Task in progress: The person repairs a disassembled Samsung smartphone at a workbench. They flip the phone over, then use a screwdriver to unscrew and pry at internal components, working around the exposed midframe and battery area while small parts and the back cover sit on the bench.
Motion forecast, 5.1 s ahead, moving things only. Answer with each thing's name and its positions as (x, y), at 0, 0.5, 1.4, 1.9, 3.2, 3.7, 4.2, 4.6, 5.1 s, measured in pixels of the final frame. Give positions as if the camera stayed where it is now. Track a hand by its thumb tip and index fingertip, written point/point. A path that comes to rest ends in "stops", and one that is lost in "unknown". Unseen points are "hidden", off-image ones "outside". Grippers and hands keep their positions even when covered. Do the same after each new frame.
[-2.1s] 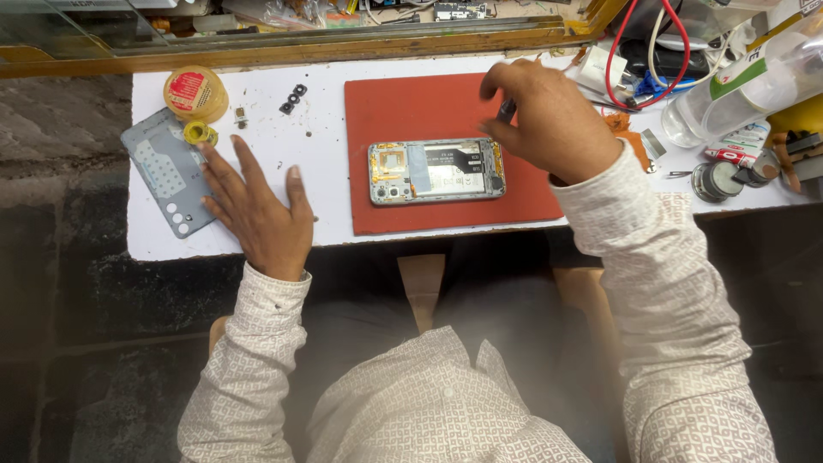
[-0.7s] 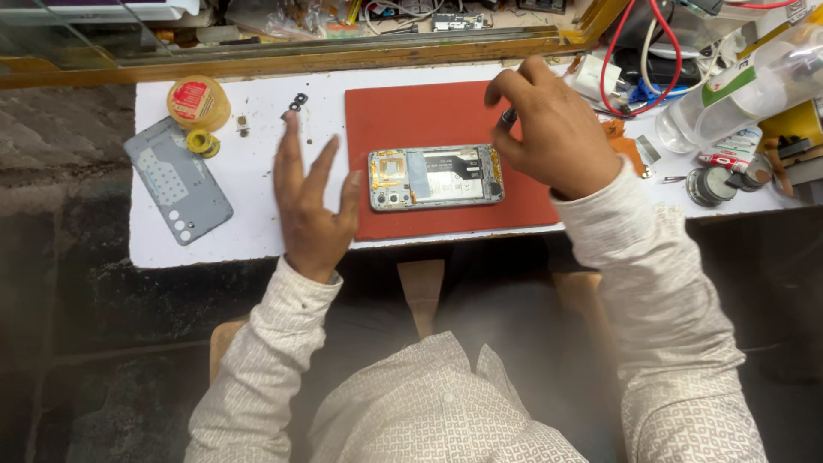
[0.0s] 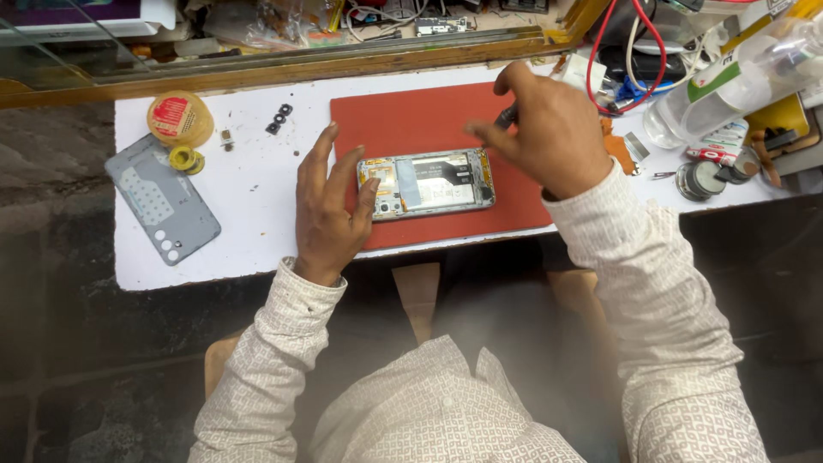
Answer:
small dark grey precision screwdriver: (505, 118) (522, 136) (445, 178) (528, 179) (498, 178) stops
left hand: (377, 180)/(359, 151) (380, 184)/(367, 158) (387, 198)/(380, 190) (263, 178)/(253, 194) (264, 182)/(257, 179) (261, 184)/(249, 173) (258, 178)/(252, 178) (204, 177)/(206, 165) (256, 161)/(278, 171)
right hand: (485, 123)/(508, 96) (520, 146)/(513, 129) (447, 193)/(459, 166) (518, 190)/(528, 169) (477, 172)/(487, 165) (474, 170)/(485, 166) (475, 173)/(478, 163) (478, 185)/(480, 171) (477, 166)/(486, 153)

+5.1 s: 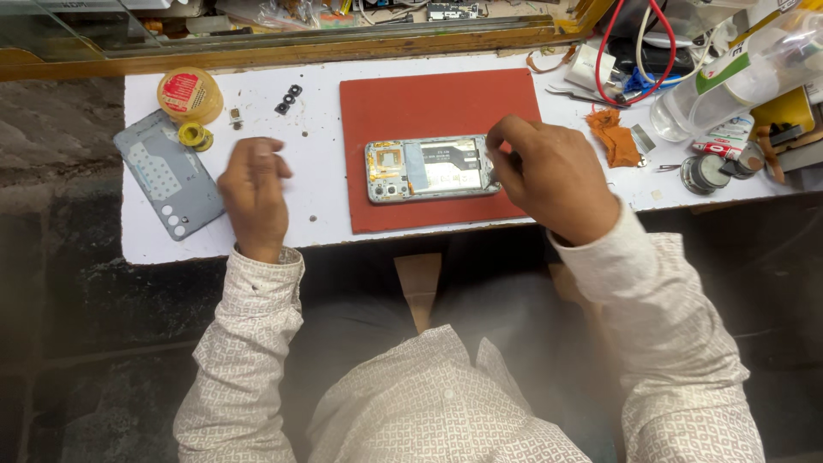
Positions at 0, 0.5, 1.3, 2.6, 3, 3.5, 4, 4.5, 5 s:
small dark grey precision screwdriver: (503, 167) (501, 164) (511, 163) (507, 172) (494, 175) (523, 151) (514, 159) (492, 145) (497, 138)
left hand: (262, 144)/(283, 155) (286, 143)/(285, 155) (316, 158)/(309, 157) (429, 202)/(418, 178) (419, 192)/(412, 185) (282, 158)/(271, 165) (276, 160)/(269, 165) (279, 160)/(267, 159) (280, 150)/(262, 146)
right hand: (484, 154)/(493, 141) (476, 171)/(491, 139) (486, 173)/(490, 145) (504, 189)/(508, 169) (488, 189)/(500, 163) (509, 160)/(519, 134) (498, 168)/(503, 143) (475, 144)/(484, 133) (482, 139)/(494, 120)

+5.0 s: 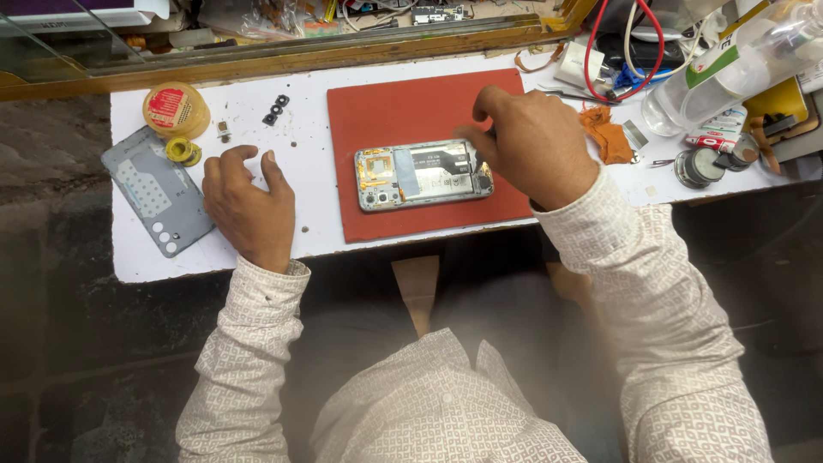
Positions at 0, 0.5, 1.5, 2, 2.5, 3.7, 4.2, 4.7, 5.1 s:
small dark grey precision screwdriver: (489, 139) (483, 154) (489, 150) (500, 141) (493, 153) (404, 173) (418, 160) (538, 149) (530, 154)
left hand: (272, 159)/(254, 156) (276, 154)/(259, 150) (280, 154)/(264, 150) (280, 155)/(264, 150) (280, 153)/(266, 153) (358, 193)/(344, 174) (350, 182)/(339, 178) (339, 174)/(332, 173) (338, 175)/(331, 173)
right hand: (474, 140)/(485, 121) (475, 161)/(467, 133) (480, 165)/(480, 124) (482, 156)/(482, 120) (490, 170)/(484, 140) (402, 186)/(406, 164) (416, 174)/(427, 146) (528, 156)/(548, 127) (521, 162)/(536, 135)

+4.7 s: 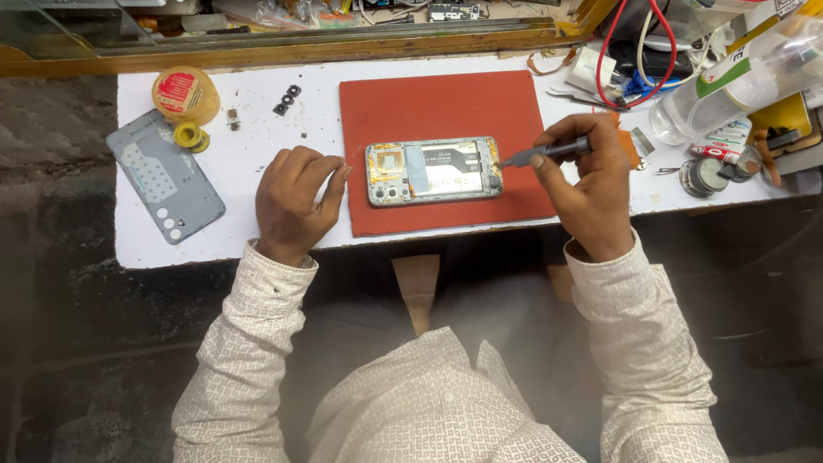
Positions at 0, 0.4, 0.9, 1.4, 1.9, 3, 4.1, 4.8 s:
small dark grey precision screwdriver: (545, 152) (537, 156) (536, 155) (530, 155) (502, 149) (513, 157) (491, 163) (470, 163)
right hand: (535, 158)/(556, 130) (527, 164)/(544, 138) (528, 162)/(542, 137) (521, 164)/(530, 140) (496, 161)/(495, 136) (512, 166)/(506, 148) (489, 175)/(477, 129) (483, 177)/(469, 137)

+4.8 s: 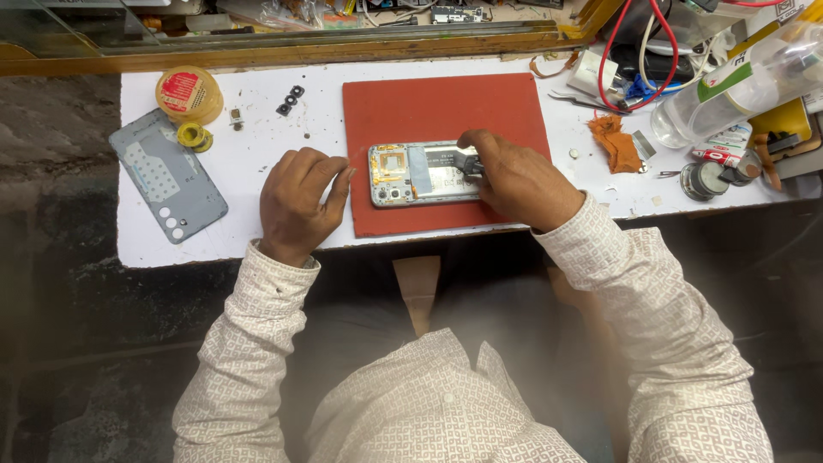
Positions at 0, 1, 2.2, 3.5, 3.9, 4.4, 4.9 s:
small dark grey precision screwdriver: (472, 165) (551, 135) (517, 144) (498, 143) (502, 148) (513, 158) (526, 153)
left hand: (347, 169)/(342, 165) (431, 212)/(419, 189) (488, 202)/(469, 172) (488, 205)/(475, 165) (489, 204)/(471, 167) (492, 205)/(472, 165) (480, 181)/(468, 175)
right hand: (485, 179)/(471, 139) (558, 119)/(574, 96) (526, 133)/(542, 115) (481, 150)/(500, 129) (484, 155)/(487, 132) (501, 170)/(507, 150) (513, 163)/(527, 142)

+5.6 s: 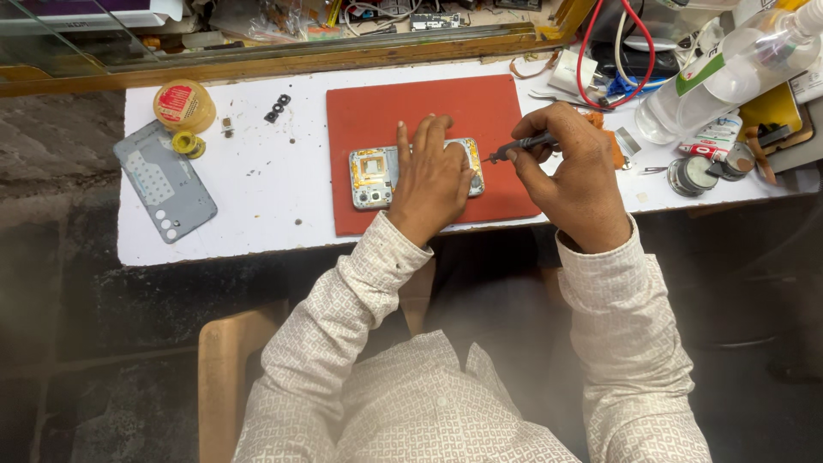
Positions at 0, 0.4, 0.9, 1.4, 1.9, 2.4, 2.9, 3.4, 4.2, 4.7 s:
small dark grey precision screwdriver: (522, 145) (522, 144) (522, 144) (526, 135) (507, 126) (504, 131) (488, 118) (486, 118) (486, 126) (491, 124)
left hand: (470, 171)/(458, 163) (466, 167)/(455, 155) (463, 160)/(459, 158) (357, 128)/(344, 131) (269, 151)/(251, 157) (264, 150)/(252, 150) (274, 153)/(266, 151) (392, 224)/(368, 152) (389, 231)/(366, 159) (391, 230)/(367, 160)
right hand: (509, 150)/(522, 134) (509, 150)/(520, 134) (509, 149)/(521, 133) (515, 138)/(527, 121) (495, 130)/(507, 106) (495, 133)/(505, 108) (467, 122)/(484, 105) (469, 130)/(475, 104) (469, 135)/(467, 111) (470, 129)/(484, 102)

